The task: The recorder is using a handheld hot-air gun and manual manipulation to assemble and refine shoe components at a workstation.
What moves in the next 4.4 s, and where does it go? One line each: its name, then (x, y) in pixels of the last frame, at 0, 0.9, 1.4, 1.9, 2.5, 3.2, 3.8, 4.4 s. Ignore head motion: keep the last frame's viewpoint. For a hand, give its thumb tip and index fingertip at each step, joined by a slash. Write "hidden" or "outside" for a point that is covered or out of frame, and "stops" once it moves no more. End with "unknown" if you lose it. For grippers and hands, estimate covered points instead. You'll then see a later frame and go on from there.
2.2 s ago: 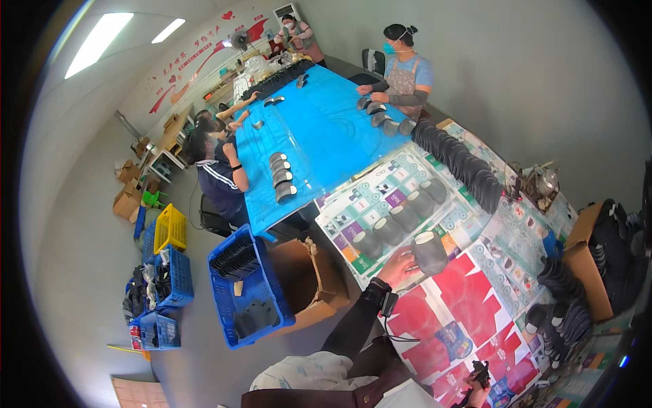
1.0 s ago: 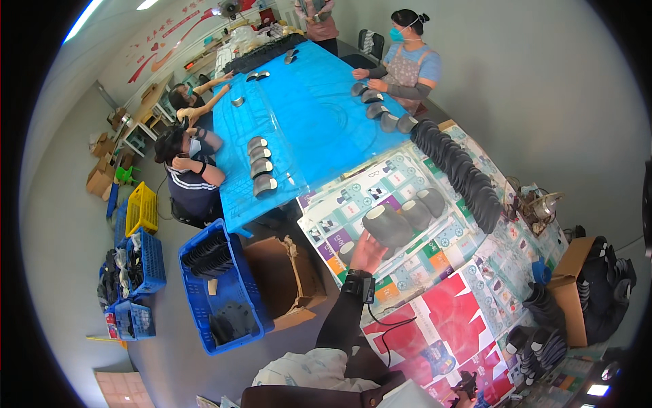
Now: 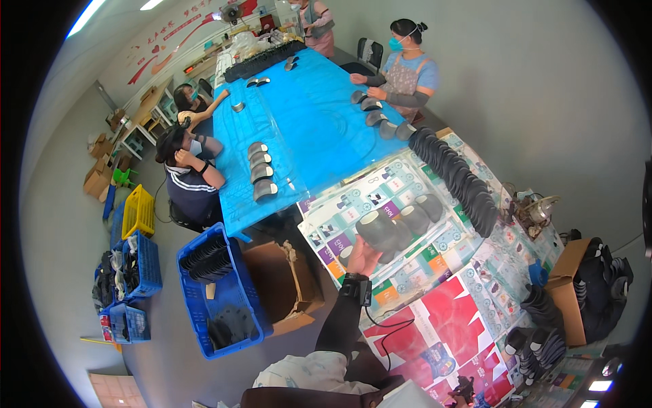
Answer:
black handheld air gun: (464, 389) (459, 395) (449, 401) (451, 396) (454, 405) outside (465, 405) (436, 389)
dark shoe piece with white patch: (378, 231) (383, 207) (406, 180) (404, 181) (412, 184) stops
dark shoe piece with white patch: hidden hidden hidden hidden (525, 339) (525, 340) (389, 365) (424, 358)
left hand: (357, 235)/(371, 226) (365, 207)/(368, 207) (393, 183)/(390, 181) (394, 187)/(386, 184) (507, 336)/(513, 330) (515, 351)/(514, 349) (386, 351)/(384, 343) (419, 352)/(420, 345)
right hand: (454, 392)/(459, 381) (450, 404)/(456, 394) (442, 407)/(447, 400) (444, 399)/(454, 387) outside/(454, 403) outside outside/(465, 402) (430, 397)/(436, 392)

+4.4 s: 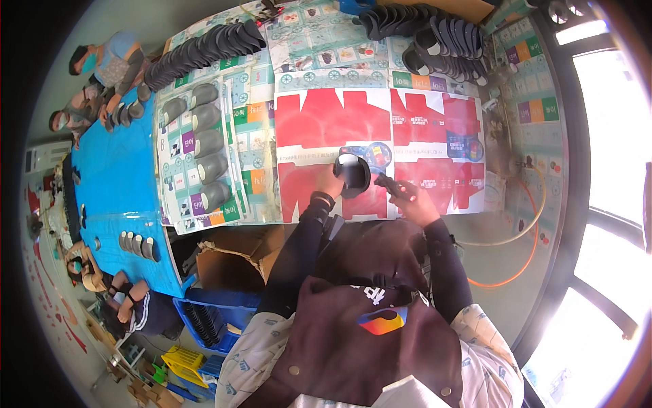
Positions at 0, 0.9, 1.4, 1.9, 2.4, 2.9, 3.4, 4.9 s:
black handheld air gun: (390, 186) (390, 176) (394, 180) (385, 176) (378, 195) (389, 184) (377, 169) (377, 168)
left hand: (344, 174)/(339, 169) (346, 175)/(344, 170) (345, 174)/(342, 168) (341, 174)/(341, 170) (342, 176)/(341, 170) (351, 175)/(345, 170) (339, 173)/(334, 168) (310, 180)/(311, 179)
right hand: (395, 199)/(396, 188) (389, 182)/(389, 177) (396, 189)/(396, 184) (387, 183)/(387, 176) (382, 204)/(380, 192) (394, 192)/(393, 184) (377, 180)/(376, 175) (381, 180)/(377, 172)

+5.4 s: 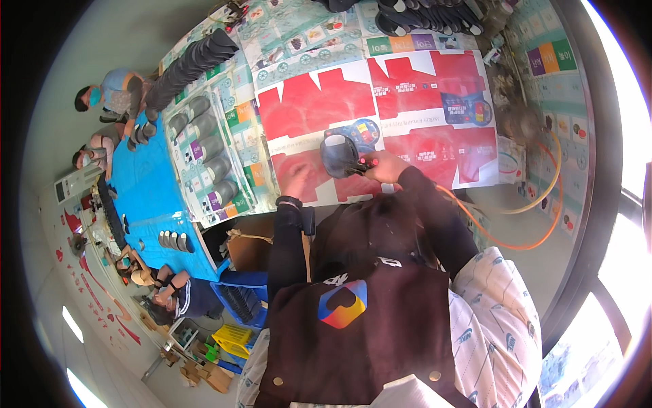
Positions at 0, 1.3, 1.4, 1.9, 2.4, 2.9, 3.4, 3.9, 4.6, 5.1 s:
black handheld air gun: (359, 166) (399, 141) (395, 143) (402, 147) (421, 146) (432, 136) (465, 151) (484, 144) (414, 130) (383, 159)
dark shoe piece with white patch: (338, 155) (199, 137) (182, 144) (191, 143) (183, 144) stops
dark shoe piece with white patch: hidden hidden hidden hidden hidden hidden (391, 18) outside (302, 208) (330, 154)
left hand: (308, 164)/(308, 162) (222, 142)/(221, 142) (203, 148)/(201, 149) (214, 144)/(208, 145) (207, 148)/(202, 151) (228, 120)/(225, 119) (388, 27)/(372, 19) (369, 5)/(369, 5) (294, 210)/(279, 188) (320, 153)/(317, 148)
right hand: (366, 173)/(361, 165) (404, 155)/(398, 144) (399, 157)/(395, 145) (406, 165)/(397, 153) (419, 154)/(416, 142) (414, 133)/(410, 123) (464, 166)/(462, 150) (485, 159)/(483, 150) (422, 141)/(411, 131) (385, 173)/(380, 158)

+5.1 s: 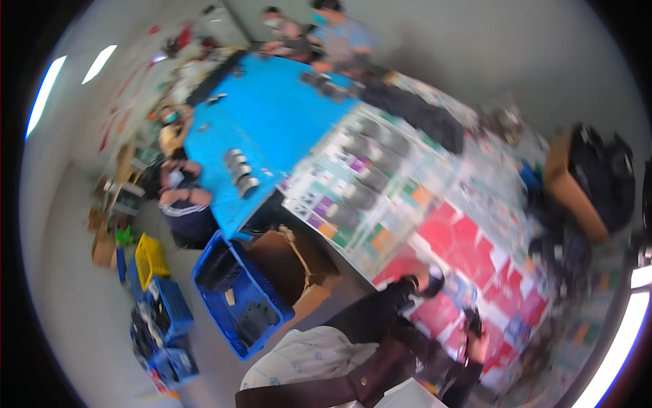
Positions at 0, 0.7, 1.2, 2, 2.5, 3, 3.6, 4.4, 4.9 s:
black handheld air gun: (473, 322) (446, 298) (443, 289) (444, 297) (446, 293) (435, 302) (451, 298) (445, 294) (441, 282)
left hand: (427, 275)/(426, 269) (420, 278)/(419, 268) (418, 281)/(417, 272) (422, 281)/(422, 273) (418, 280)/(416, 278) (416, 279)/(416, 273) (424, 283)/(420, 276) (420, 274)/(415, 268) (389, 266)/(386, 263)
right hand: (467, 330)/(470, 320) (443, 307)/(447, 299) (442, 294)/(445, 292) (444, 304)/(445, 301) (446, 301)/(451, 297) (437, 309)/(440, 303) (450, 305)/(452, 301) (440, 304)/(444, 297) (439, 293)/(438, 288)

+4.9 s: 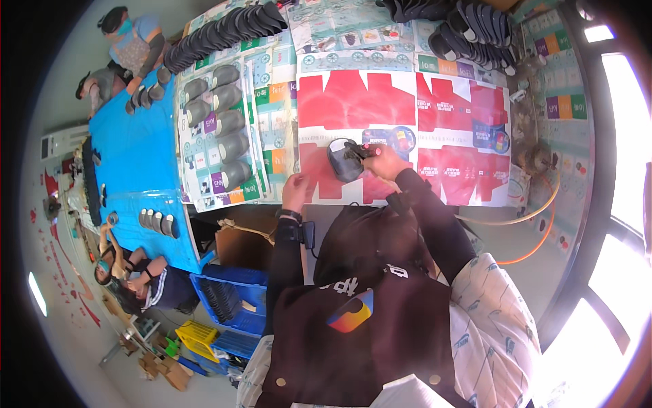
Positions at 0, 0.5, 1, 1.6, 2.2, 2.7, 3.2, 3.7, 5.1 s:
black handheld air gun: (360, 152) (357, 148) (366, 158) (370, 166) (420, 155) (418, 158) (431, 169) (432, 155) (454, 154)
dark shoe piece with white patch: (344, 160) (344, 160) (344, 160) (342, 160) (352, 157) (204, 146) (209, 129) (200, 134) (200, 134)
left hand: (306, 176)/(304, 175) (305, 181)/(305, 179) (306, 180)/(306, 179) (318, 165)/(317, 168) (337, 157)/(333, 155) (208, 160)/(205, 159) (219, 142)/(220, 141) (320, 87)/(310, 82) (287, 173)/(284, 166)
right hand: (366, 163)/(364, 158) (361, 158)/(363, 159) (369, 169)/(365, 164) (377, 175)/(374, 169) (424, 167)/(417, 158) (421, 171)/(415, 162) (434, 183)/(428, 170) (430, 169)/(430, 156) (456, 167)/(451, 156)

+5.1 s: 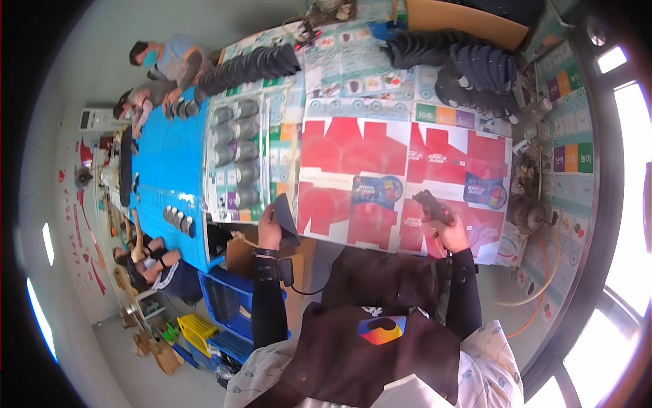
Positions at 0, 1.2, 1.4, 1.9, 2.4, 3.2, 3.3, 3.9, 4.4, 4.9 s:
black handheld air gun: (433, 208) (340, 194) (344, 197) (348, 209) (340, 208) (348, 203) (349, 205) (334, 200) (339, 195) (335, 207)
dark shoe piece with white patch: (285, 219) (322, 201) stops
left hand: (281, 207)/(280, 200) (331, 198)/(332, 190) (331, 198)/(332, 190) (330, 199)/(330, 191) (326, 199)/(327, 192) (331, 202)/(329, 193) (332, 202)/(329, 193) (322, 198)/(320, 193) (277, 203)/(281, 198) (265, 221)/(267, 217)
right hand: (432, 221)/(430, 210) (341, 204)/(346, 201) (344, 203)/(349, 201) (351, 213)/(354, 208) (338, 214)/(343, 208) (350, 212)/(353, 207) (352, 213)/(356, 210) (336, 211)/(340, 205) (338, 204)/(341, 197) (333, 216)/(335, 206)

